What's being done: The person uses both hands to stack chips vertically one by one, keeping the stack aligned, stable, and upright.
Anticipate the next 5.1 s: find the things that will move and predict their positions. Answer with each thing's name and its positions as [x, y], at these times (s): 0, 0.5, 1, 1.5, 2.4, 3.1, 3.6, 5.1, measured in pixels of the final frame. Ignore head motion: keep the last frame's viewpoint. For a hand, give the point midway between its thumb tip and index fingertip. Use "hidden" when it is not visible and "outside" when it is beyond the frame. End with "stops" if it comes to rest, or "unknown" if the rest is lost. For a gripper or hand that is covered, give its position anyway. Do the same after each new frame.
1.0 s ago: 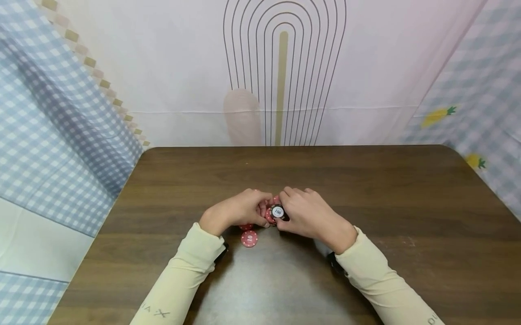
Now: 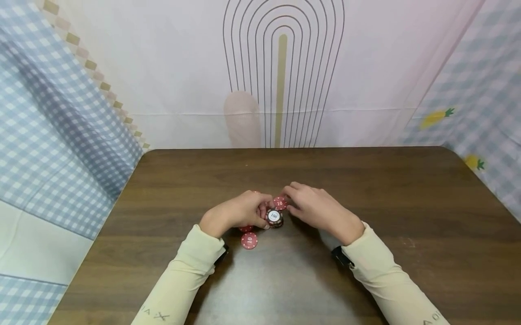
red poker chip: [280, 203] [279, 204] [280, 206] [289, 204] [274, 214] stops
right hand: [288, 203] [282, 203] [284, 207] [296, 207] [283, 216] [276, 217] [277, 214] [280, 217]

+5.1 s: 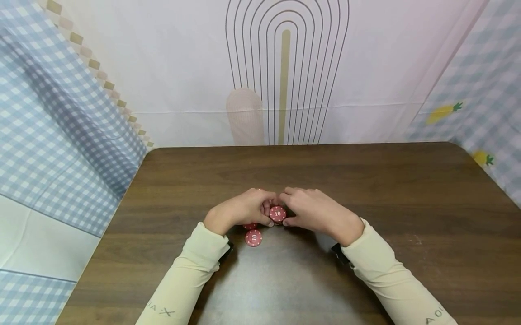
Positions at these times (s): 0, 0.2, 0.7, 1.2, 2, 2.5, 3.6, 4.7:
red poker chip: hidden hidden hidden [268, 204] [268, 204] [264, 202] [275, 211] [277, 213]
left hand: [276, 218] [276, 218] [274, 217] [268, 197] [270, 206] [266, 203] [274, 212] [275, 214]

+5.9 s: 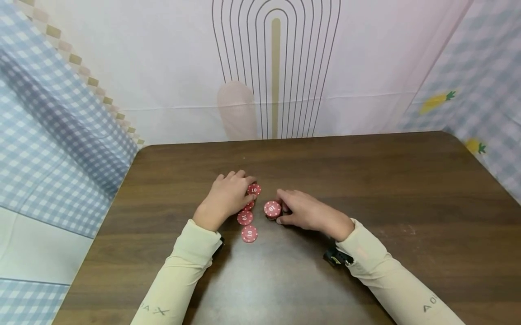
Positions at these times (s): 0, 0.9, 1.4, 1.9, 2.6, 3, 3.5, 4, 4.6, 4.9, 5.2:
red poker chip: [254, 190] [254, 196] [256, 208] [255, 208] [255, 206] [257, 200] [266, 205] [272, 208] stops
left hand: [258, 188] [254, 200] [244, 200] [258, 209] [256, 211] [259, 205] [270, 203] [276, 204] stops

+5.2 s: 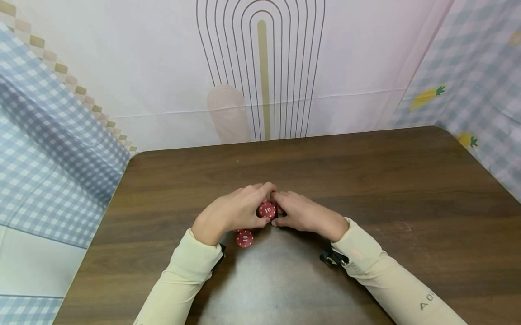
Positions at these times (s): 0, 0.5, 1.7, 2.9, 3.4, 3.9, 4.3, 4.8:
red poker chip: hidden [232, 214] [231, 210] [256, 206] [263, 207] stops
left hand: [273, 206] [253, 192] [233, 211] [260, 204] [267, 207] stops

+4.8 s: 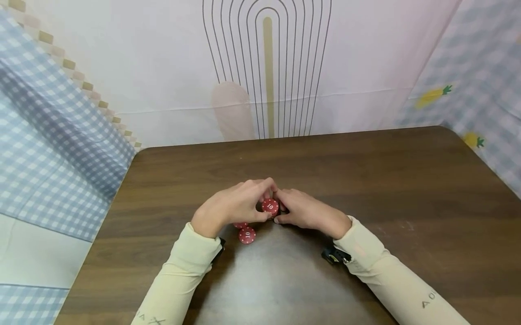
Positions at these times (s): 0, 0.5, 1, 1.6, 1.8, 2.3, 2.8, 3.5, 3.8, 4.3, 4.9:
red poker chip: [241, 225] [241, 225] [241, 225] [244, 217] [245, 215] [247, 209] [260, 200] [268, 205] stops
left hand: [273, 204] [259, 198] [244, 218] [244, 219] [245, 223] [245, 215] [260, 204] [266, 209] [268, 210] [267, 209] [257, 214]

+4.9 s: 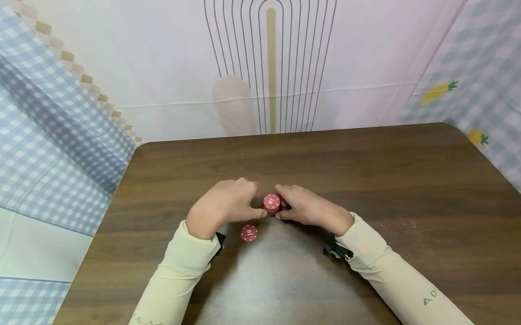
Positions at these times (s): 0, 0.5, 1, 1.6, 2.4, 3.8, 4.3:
red poker chip: [249, 233] [249, 233] [254, 230] [256, 222] [264, 200] [271, 199] [272, 201]
left hand: [259, 210] [248, 230] [249, 231] [253, 227] [263, 201] [269, 205] [269, 206]

